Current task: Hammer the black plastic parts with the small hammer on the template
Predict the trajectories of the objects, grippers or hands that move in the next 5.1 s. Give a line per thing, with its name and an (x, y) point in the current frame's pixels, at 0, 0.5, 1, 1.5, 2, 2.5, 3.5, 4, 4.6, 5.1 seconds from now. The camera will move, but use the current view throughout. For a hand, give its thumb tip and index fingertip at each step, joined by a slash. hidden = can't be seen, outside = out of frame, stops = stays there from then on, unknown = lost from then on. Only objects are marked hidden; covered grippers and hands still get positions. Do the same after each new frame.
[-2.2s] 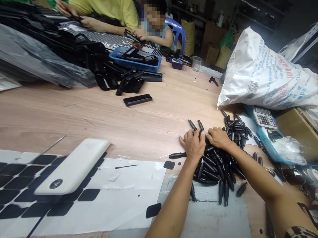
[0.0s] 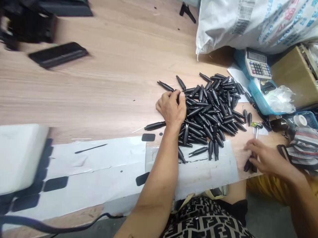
small hammer: (255, 144) (255, 144) (255, 144) (259, 147) (263, 151) (264, 152) (272, 163) (239, 209) (239, 223) (233, 225)
black tapered plastic part: (198, 151) (198, 151) (198, 151) (198, 151) (198, 151) (200, 146) (204, 165) stops
black tapered plastic part: (248, 164) (244, 128) (241, 115) hidden hidden hidden hidden hidden hidden hidden
left hand: (180, 94)/(179, 91) (181, 93)/(180, 90) (180, 92)/(178, 88) (176, 89)/(176, 84) (207, 135)/(208, 136) (200, 152)/(198, 147) (205, 170)/(203, 162) (206, 170)/(205, 165) stops
right hand: (251, 155)/(243, 149) (246, 135)/(244, 130) (243, 121)/(245, 116) (252, 154)/(255, 148) (252, 154)/(254, 149) (252, 154)/(254, 149) (257, 160)/(258, 155) (231, 202)/(230, 184) (229, 201)/(230, 187) (225, 203)/(225, 189)

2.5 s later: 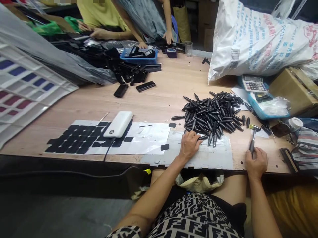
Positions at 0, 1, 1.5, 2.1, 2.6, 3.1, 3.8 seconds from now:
small hammer: (253, 142) (256, 151) (217, 176) (206, 172) (201, 173) (218, 169) (217, 174)
black tapered plastic part: (202, 138) (204, 152) (205, 152) (204, 152) (203, 152) (204, 149) hidden
left hand: (201, 140)/(201, 137) (204, 155)/(203, 149) (204, 155)/(204, 151) (205, 155)/(204, 151) (204, 154)/(204, 151) (203, 152)/(203, 149) (194, 178)/(189, 178)
right hand: (250, 152)/(253, 149) (252, 155)/(256, 153) (221, 181)/(222, 169) (217, 175)/(218, 161) (214, 176)/(214, 163) (230, 159)/(232, 153) (228, 157)/(230, 155)

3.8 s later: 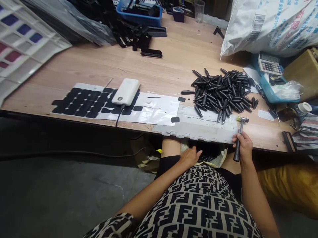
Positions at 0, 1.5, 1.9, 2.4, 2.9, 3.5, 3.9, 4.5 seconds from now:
small hammer: (239, 138) (229, 133) (223, 135) (217, 135) (246, 128) (250, 129) stops
black tapered plastic part: (198, 111) (211, 124) (211, 123) (209, 123) (211, 123) (209, 153) hidden hidden
black tapered plastic part: (220, 116) (220, 116) (220, 116) (220, 116) (220, 116) (220, 116) (220, 116) (213, 119)
left hand: (200, 151)/(195, 151) (212, 126)/(212, 122) (212, 125)/(212, 123) (212, 125)/(212, 123) (212, 124)/(211, 125) (209, 157)/(209, 153) (219, 132)/(215, 131) (213, 122)/(213, 120)
right hand: (237, 133)/(238, 132) (226, 143)/(229, 134) (223, 144)/(223, 132) (218, 144)/(217, 133) (244, 131)/(248, 124) (247, 131)/(249, 125) stops

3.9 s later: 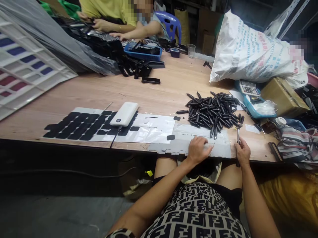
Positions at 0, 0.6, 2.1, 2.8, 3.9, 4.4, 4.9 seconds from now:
small hammer: (238, 140) (238, 141) (214, 143) (223, 141) (225, 143) (222, 142) (218, 144)
black tapered plastic part: (212, 132) (205, 134) (206, 133) (206, 134) hidden hidden hidden
black tapered plastic part: (216, 133) (216, 133) (216, 133) (216, 133) (216, 131) (206, 134) (205, 134)
left hand: (211, 146)/(207, 145) (205, 137)/(204, 135) (204, 135)/(205, 133) (203, 133)/(204, 134) (218, 135)/(215, 134) (205, 136)/(205, 134) (205, 136)/(206, 133)
right hand: (236, 142)/(238, 137) (236, 143)/(238, 137) (214, 150)/(214, 141) (221, 144)/(222, 137) (225, 143)/(225, 137) (221, 144)/(222, 137) (218, 149)/(217, 140)

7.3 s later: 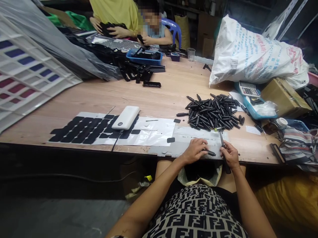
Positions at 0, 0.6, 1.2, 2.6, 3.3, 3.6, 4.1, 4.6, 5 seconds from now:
small hammer: (223, 147) (223, 144) (222, 145) (216, 144) (215, 142) (222, 143) stops
black tapered plastic part: (205, 128) (206, 128) (205, 136) (204, 134) (204, 134) (206, 135) (203, 166) hidden hidden
left hand: (207, 151)/(208, 150) (206, 131)/(208, 125) (206, 138)/(205, 135) (204, 135)/(204, 133) (204, 135)/(204, 133) (205, 135)/(205, 134) (203, 167)/(203, 163) (194, 129)/(194, 124) (193, 131)/(193, 128)
right hand: (221, 147)/(221, 140) (221, 147)/(222, 140) (221, 147)/(221, 140) (215, 151)/(216, 142) (214, 148)/(215, 140) (220, 143)/(220, 137) stops

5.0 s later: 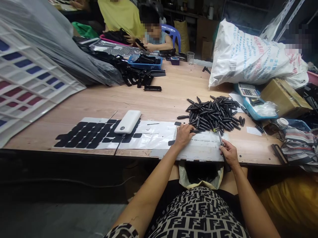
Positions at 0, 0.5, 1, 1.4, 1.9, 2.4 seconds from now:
black tapered plastic part: (195, 131) (209, 137) (208, 136) (207, 135) (209, 134) (209, 139)
left hand: (194, 134)/(194, 131) (208, 139)/(208, 135) (208, 137)/(207, 135) (208, 137)/(208, 136) (208, 135)/(208, 136) (206, 137)/(205, 143)

